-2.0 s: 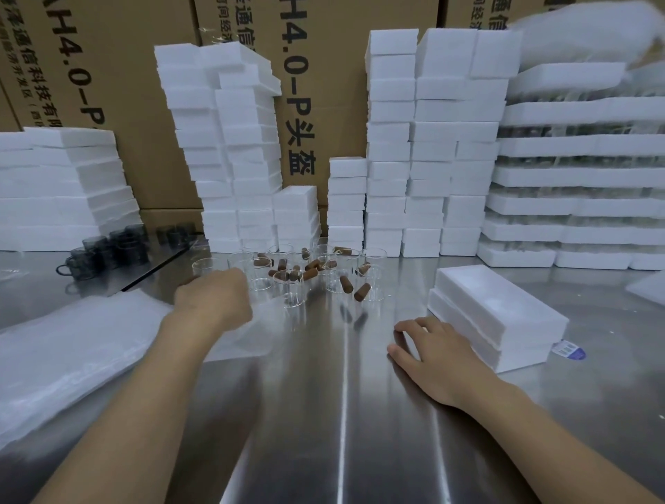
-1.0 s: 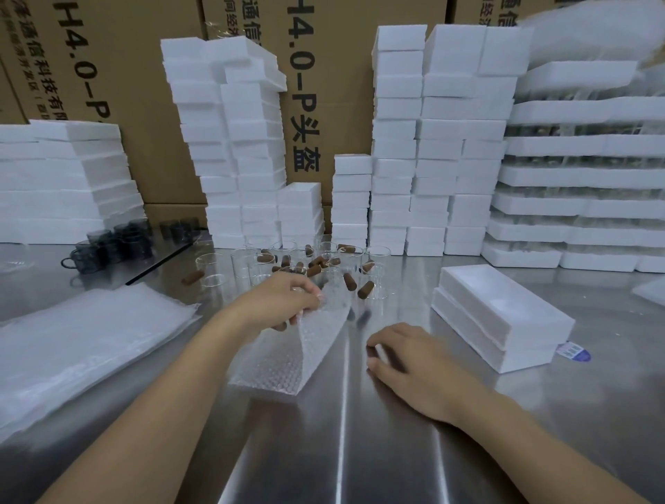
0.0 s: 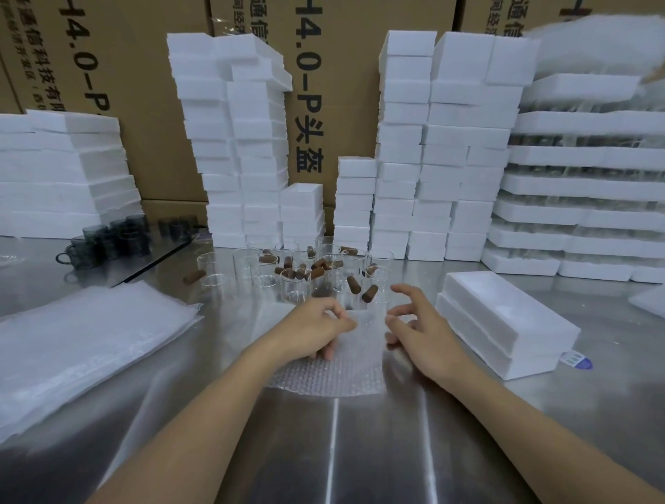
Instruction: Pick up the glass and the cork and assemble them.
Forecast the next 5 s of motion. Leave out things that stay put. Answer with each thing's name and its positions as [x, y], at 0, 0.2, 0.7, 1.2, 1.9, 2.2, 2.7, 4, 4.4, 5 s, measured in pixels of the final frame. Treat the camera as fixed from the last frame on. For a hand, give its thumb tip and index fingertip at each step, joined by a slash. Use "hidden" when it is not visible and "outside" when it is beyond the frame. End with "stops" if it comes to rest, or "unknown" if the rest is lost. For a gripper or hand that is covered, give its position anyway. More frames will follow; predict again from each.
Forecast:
clear bubble wrap bag: [332, 364] [302, 352] stops
glass cup with brown wooden handle: [375, 288] [375, 288] [373, 289] [369, 301] [370, 302] [381, 300] [405, 320] [395, 237] [385, 235] [382, 234]
left hand: [354, 318]/[347, 326] [355, 323]/[347, 333] [353, 328]/[349, 336] [355, 334]/[352, 340] [355, 333]/[351, 340] [354, 334]/[351, 339] [358, 331]/[357, 340] [394, 273]/[401, 287] [389, 273]/[395, 287] [388, 272]/[396, 281]
right hand: [387, 316]/[389, 288] [380, 302]/[372, 274] [374, 306]/[362, 287] [372, 313]/[365, 308] [362, 316]/[357, 279] [377, 301]/[376, 292] [414, 304]/[412, 309] [378, 292]/[387, 284] [376, 289]/[381, 281] [378, 288]/[380, 279]

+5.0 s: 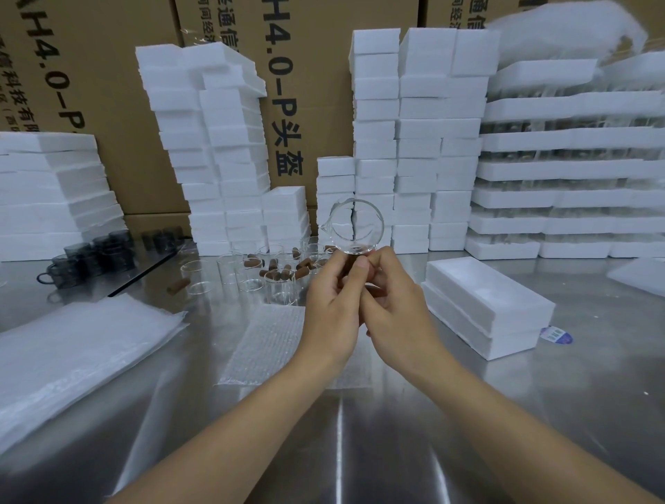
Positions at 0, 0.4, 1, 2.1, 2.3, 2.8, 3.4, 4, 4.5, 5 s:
glass cup with brown wooden handle: [355, 225] [356, 227] [361, 230] [360, 234] [348, 238] [356, 222] [344, 247] [359, 245] [367, 247] [367, 247]
left hand: [363, 262]/[372, 270] [364, 262]/[375, 269] [367, 268]/[380, 276] [365, 267]/[385, 275] [363, 267]/[377, 267] [357, 258]/[378, 258] [368, 262]/[324, 221] [374, 258]/[343, 224] [349, 253]/[364, 241] [344, 253]/[371, 265]
right hand: [354, 278]/[353, 268] [354, 278]/[354, 269] [361, 283]/[356, 273] [357, 286]/[367, 279] [356, 280]/[356, 279] [364, 267]/[350, 267] [392, 257]/[376, 261] [381, 257]/[386, 229] [365, 272]/[383, 229] [368, 273]/[388, 229]

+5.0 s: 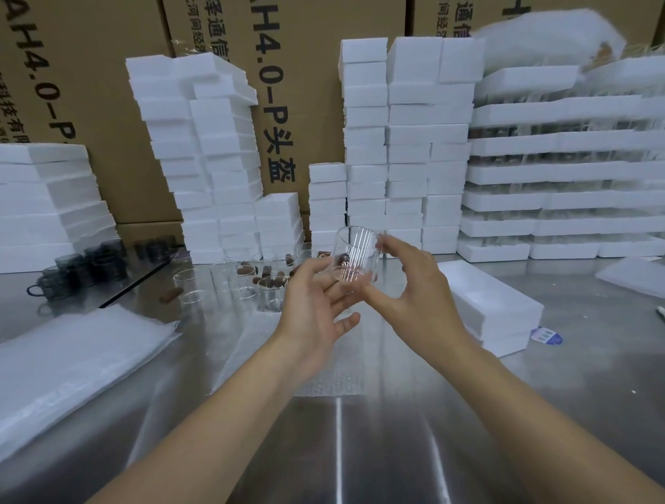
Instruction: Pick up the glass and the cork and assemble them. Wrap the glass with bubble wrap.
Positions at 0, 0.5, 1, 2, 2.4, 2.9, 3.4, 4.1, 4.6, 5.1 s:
clear bubble wrap bag: [332, 372] [332, 372] [332, 372] [332, 372] [332, 372] [332, 372] [332, 372] [332, 372] [264, 355] [314, 348]
glass cup with brown wooden handle: [356, 254] [358, 264] [347, 265] [355, 275] [349, 277] [366, 266] [369, 276] [344, 299] [375, 273] [360, 276]
left hand: [334, 260]/[362, 271] [341, 256]/[359, 275] [325, 255]/[339, 258] [334, 256]/[345, 298] [327, 261]/[347, 302] [334, 269]/[349, 285] [365, 322]/[351, 313] [360, 316]/[338, 291] [359, 340]/[335, 347] [331, 301]/[321, 324]
right hand: [358, 279]/[378, 234] [360, 281]/[375, 239] [357, 288]/[372, 247] [383, 285]/[374, 284] [383, 285]/[375, 277] [380, 287]/[375, 289] [392, 283]/[380, 304] [364, 317]/[362, 324] [384, 303]/[383, 304] [370, 309]/[367, 309]

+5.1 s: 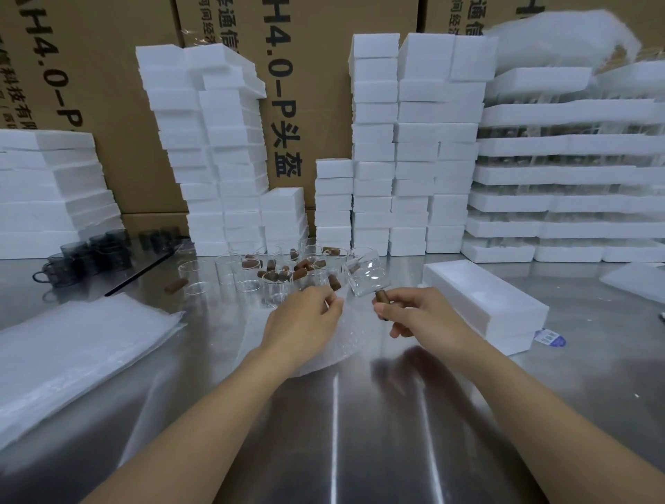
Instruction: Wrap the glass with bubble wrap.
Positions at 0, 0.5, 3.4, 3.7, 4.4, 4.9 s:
clear bubble wrap bag: [322, 341] [340, 317] [403, 294] [376, 281] [358, 279] [370, 279]
glass cup with brown wooden handle: [366, 272] [356, 302] [357, 274] [343, 269] [349, 280] [353, 280]
left hand: [336, 296]/[326, 319] [340, 274]/[335, 291] [356, 248]/[353, 248] [335, 239]/[341, 248] [350, 253]/[349, 255] [354, 253]/[356, 265]
right hand: [375, 306]/[372, 305] [371, 326]/[374, 330] unknown

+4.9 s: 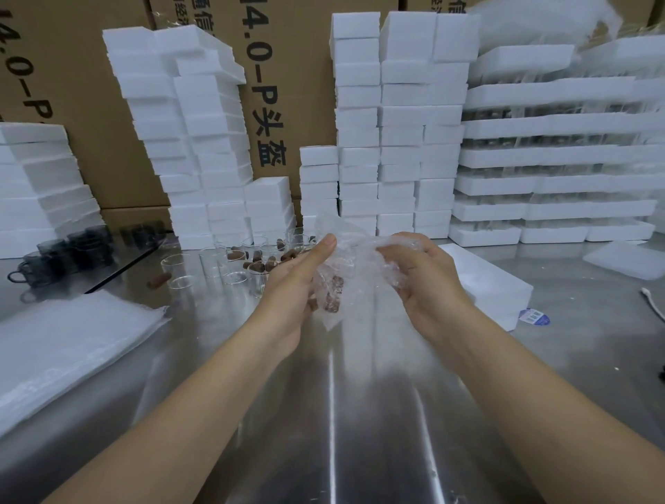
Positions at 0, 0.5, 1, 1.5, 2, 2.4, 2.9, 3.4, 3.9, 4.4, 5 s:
clear bubble wrap bag: [353, 265] [347, 266] [351, 265] [338, 261] [353, 261] [346, 260] [333, 273] [346, 285] [350, 291] [334, 293] [335, 299]
glass cup with brown wooden handle: [338, 267] [344, 271] [341, 272] [334, 268] [348, 272] [342, 269] [331, 278] [342, 291] [347, 298] [332, 297] [333, 300]
left hand: [337, 239]/[341, 252] [338, 242]/[348, 259] [341, 240]/[347, 257] [331, 233]/[340, 254] [349, 241]/[344, 250] [341, 238]/[351, 250] [318, 242]/[347, 258] [337, 253]/[368, 264] [348, 249]/[373, 271] [329, 254]/[349, 265] [342, 248]/[348, 260]
right hand: [376, 255]/[387, 239] [366, 251]/[352, 235] [359, 261]/[375, 238] [367, 247]/[346, 261] [367, 265]/[377, 259] [363, 260]/[356, 270] [347, 255]/[356, 225] [348, 273]/[354, 223] [366, 278]/[364, 258] [339, 281]/[335, 256] [342, 278]/[335, 280]

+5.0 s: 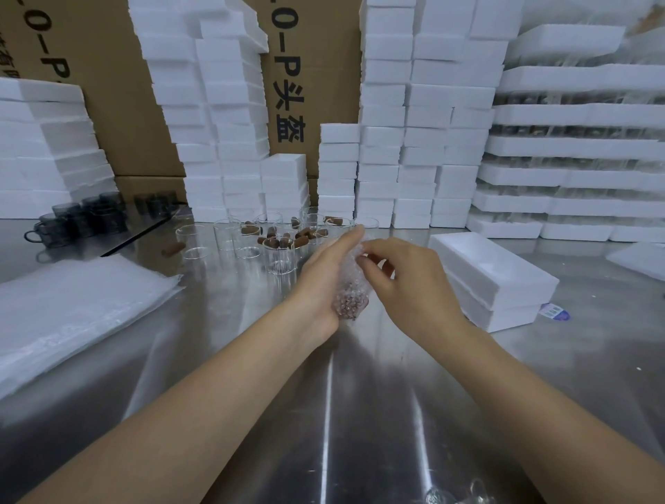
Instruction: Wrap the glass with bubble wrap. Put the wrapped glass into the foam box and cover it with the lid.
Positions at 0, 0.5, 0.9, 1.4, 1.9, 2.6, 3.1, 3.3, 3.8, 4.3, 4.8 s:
clear bubble wrap bag: [353, 279] [339, 259] [343, 250] [337, 250] [341, 252] [336, 233] [314, 216] [334, 231] [358, 271] [362, 278] [365, 278]
glass cup with brown wooden handle: [351, 279] [337, 261] [339, 253] [335, 253] [336, 255] [333, 234] [310, 218] [330, 232] [358, 272] [362, 280] [364, 280]
white foam box half: [495, 267] [495, 267] [495, 267] [495, 267] [495, 267] [492, 270] [372, 296] [377, 301] [383, 304] stops
left hand: [365, 227]/[368, 240] [340, 218]/[347, 232] [347, 214]/[342, 219] [339, 215]/[335, 220] [350, 221]/[349, 230] [334, 220]/[327, 222] [307, 201]/[302, 206] [339, 217]/[326, 213] [372, 289]/[356, 251] [323, 274]/[335, 275] [335, 276]/[340, 276]
right hand: [363, 257]/[355, 259] [344, 270]/[365, 278] [336, 276]/[354, 306] [337, 268]/[352, 275] [346, 271]/[346, 287] [455, 255]/[459, 235] [382, 302]/[367, 287] [378, 312]/[375, 294] [407, 279]/[409, 279] [401, 281]/[397, 267] [398, 272]/[393, 260]

